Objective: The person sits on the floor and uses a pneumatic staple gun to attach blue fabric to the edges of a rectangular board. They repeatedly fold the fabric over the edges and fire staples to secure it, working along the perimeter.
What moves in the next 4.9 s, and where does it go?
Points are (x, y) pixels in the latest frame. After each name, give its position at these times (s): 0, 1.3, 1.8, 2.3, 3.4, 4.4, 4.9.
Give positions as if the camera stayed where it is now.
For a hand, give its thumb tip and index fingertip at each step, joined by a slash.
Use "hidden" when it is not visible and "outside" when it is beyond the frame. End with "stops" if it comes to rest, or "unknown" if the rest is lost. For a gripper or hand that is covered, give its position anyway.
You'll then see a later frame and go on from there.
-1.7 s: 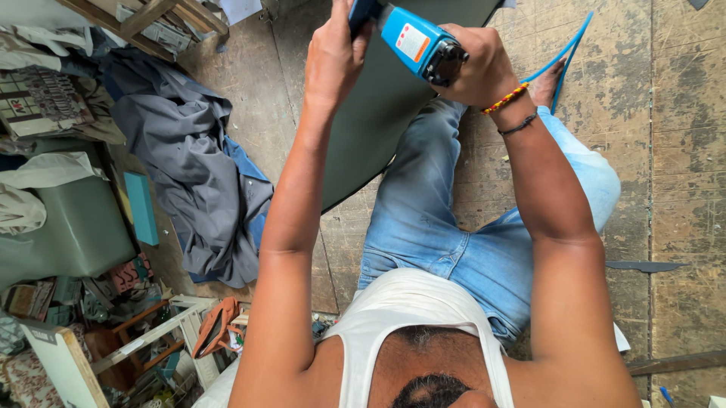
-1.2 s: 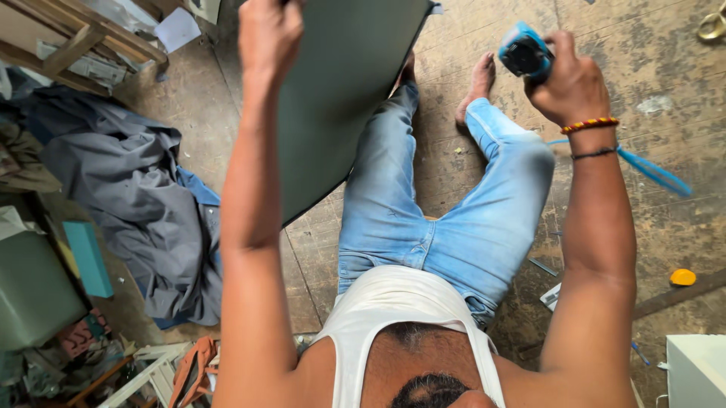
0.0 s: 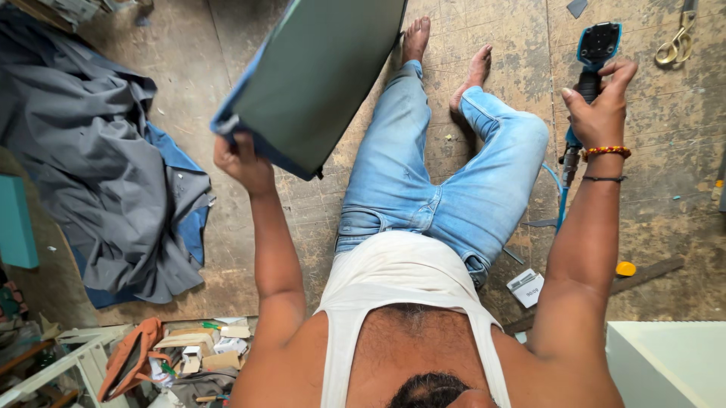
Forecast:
blue pneumatic staple gun with hose: (592, 70) outside outside outside outside outside outside
green board covered in blue fabric: (318, 79) (364, 102) (372, 85) (371, 85) (381, 62) (368, 85) (372, 73)
left hand: (238, 134)/(243, 138) (348, 182)/(339, 147) outside outside outside outside outside
right hand: (568, 92)/(604, 77) outside outside outside outside outside outside

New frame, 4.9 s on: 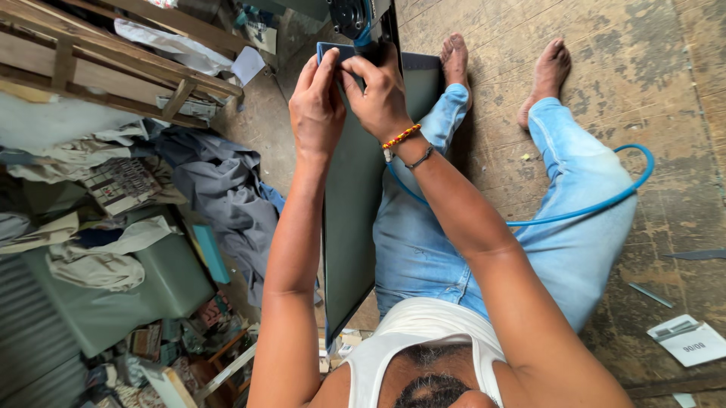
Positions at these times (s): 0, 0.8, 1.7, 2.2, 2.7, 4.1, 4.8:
blue pneumatic staple gun with hose: (363, 28) (341, 40) (397, 51) (361, 54) (354, 60) (388, 75) (335, 107)
green board covered in blue fabric: (354, 187) (350, 171) (343, 166) (334, 176) (336, 179) (346, 176) (339, 176)
left hand: (331, 74)/(332, 47) (303, 64)/(310, 85) (310, 56)/(309, 71) (311, 54)/(309, 72) (310, 60)/(307, 74) (331, 158)/(338, 151) (316, 149)/(321, 152)
right hand: (342, 74)/(346, 64) (316, 86)/(318, 78) (380, 74)/(407, 44) (356, 77)/(362, 82) (350, 84)/(357, 88) (368, 115)/(379, 114) (309, 145)/(330, 112)

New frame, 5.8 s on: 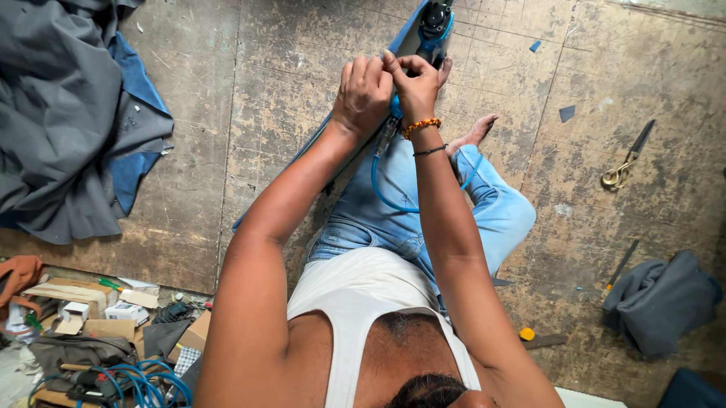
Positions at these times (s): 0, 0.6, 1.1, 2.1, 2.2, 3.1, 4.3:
blue pneumatic staple gun with hose: (431, 40) (425, 39) (411, 41) (394, 91) (394, 92) (438, 59) outside
green board covered in blue fabric: (346, 130) (366, 122) (365, 106) (351, 116) (350, 116) (361, 110) (340, 127)
left hand: (384, 79)/(382, 79) (382, 76)/(380, 75) (374, 52)/(359, 57) (349, 69)/(342, 65) (348, 68)/(343, 54) (361, 68)/(340, 17) (419, 23)/(421, 20)
right hand: (384, 50)/(390, 63) (379, 36)/(380, 52) (379, 52)/(389, 32) (395, 114)/(401, 101) (395, 113)/(401, 101) (417, 76)/(455, 57) outside/(439, 12)

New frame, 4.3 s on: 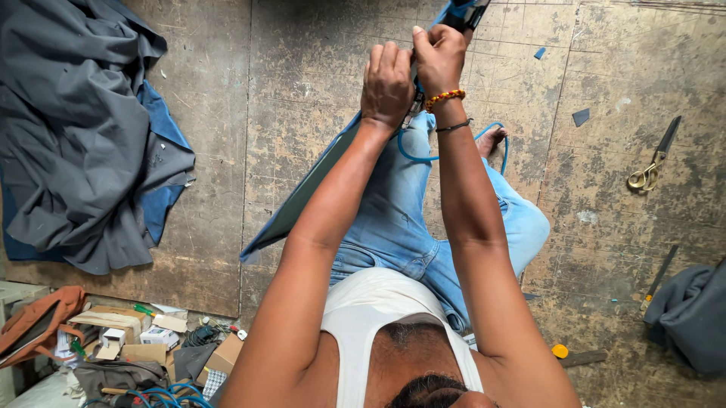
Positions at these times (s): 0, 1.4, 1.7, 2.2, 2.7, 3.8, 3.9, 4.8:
blue pneumatic staple gun with hose: (456, 20) (427, 83) (419, 81) (492, 58) (482, 44) (451, 59) (459, 58) (435, 57)
green board covered in blue fabric: (338, 159) (378, 124) (373, 126) (397, 115) (389, 138) (384, 120) (387, 116) (367, 119)
left hand: (405, 56)/(407, 53) (385, 58)/(372, 13) (378, 59)/(368, 2) (405, 78)/(408, 29) (448, 80)/(440, 58) (438, 16)/(431, 20) (427, 17)/(422, 19) (382, 47)/outside
right hand: (413, 14)/(424, 44) (426, 105)/(431, 90) (421, 103)/(425, 93) (458, 49)/(466, 59) (453, 27)/(451, 52) (424, 66)/(443, 46) (440, 81)/(455, 53) (437, 81)/(449, 72)

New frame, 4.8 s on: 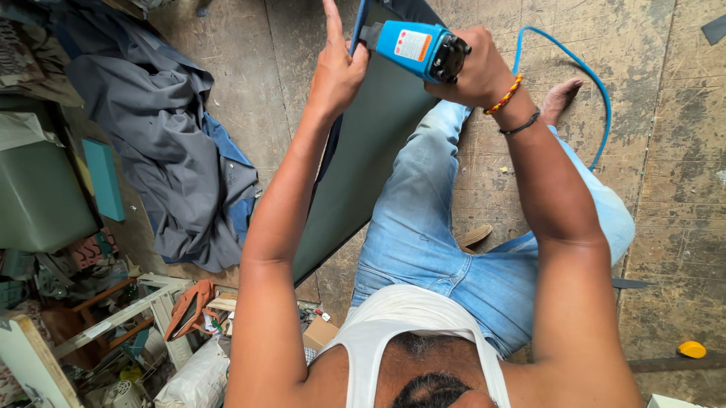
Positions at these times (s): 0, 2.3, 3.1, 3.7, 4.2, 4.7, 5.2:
blue pneumatic staple gun with hose: (417, 51) (709, 328) outside (659, 238) (648, 292) (656, 297) (654, 313)
green board covered in blue fabric: (363, 136) (311, 147) (475, 107) (487, 160) (467, 186) (464, 193) (456, 185)
left hand: (360, 50)/outside (246, 109)/(232, 106) (356, 37)/(341, 36) (492, 146)/(467, 135) (513, 273)/(506, 261) (536, 295)/(550, 293) (601, 324)/(596, 307)
right hand: (427, 78)/(440, 64) (668, 315)/outside (628, 312)/(662, 305) (566, 256)/(612, 242) (570, 291)/(598, 290) (617, 297)/(616, 311) (631, 320)/(619, 317)

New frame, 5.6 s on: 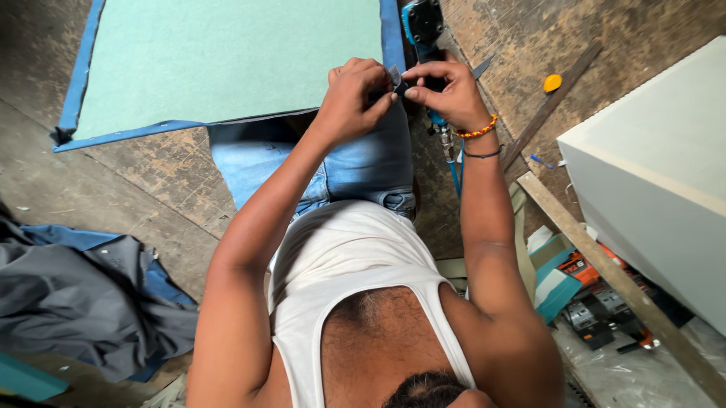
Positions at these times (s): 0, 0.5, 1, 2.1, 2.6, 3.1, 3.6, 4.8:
blue pneumatic staple gun with hose: (424, 43) (421, 39) (419, 46) (393, 52) (443, 91) (416, 113) (420, 102) (424, 85)
green board covered in blue fabric: (233, 59) (237, 60) (239, 54) (222, 51) (219, 65) (228, 87) (263, 89) (283, 76)
left hand: (394, 96)/(387, 88) (401, 91)/(394, 87) (395, 105)/(405, 90) (371, 92)/(367, 88) (375, 99)/(371, 88) (379, 93)/(376, 83) (388, 82)/(381, 76) (381, 75)/(370, 73)
right hand: (408, 93)/(408, 77) (403, 88)/(404, 81) (403, 93)/(404, 84) (388, 93)/(384, 83) (437, 121)/(450, 90) (420, 138)/(430, 131) (417, 127)/(422, 116) (427, 113)/(434, 106)

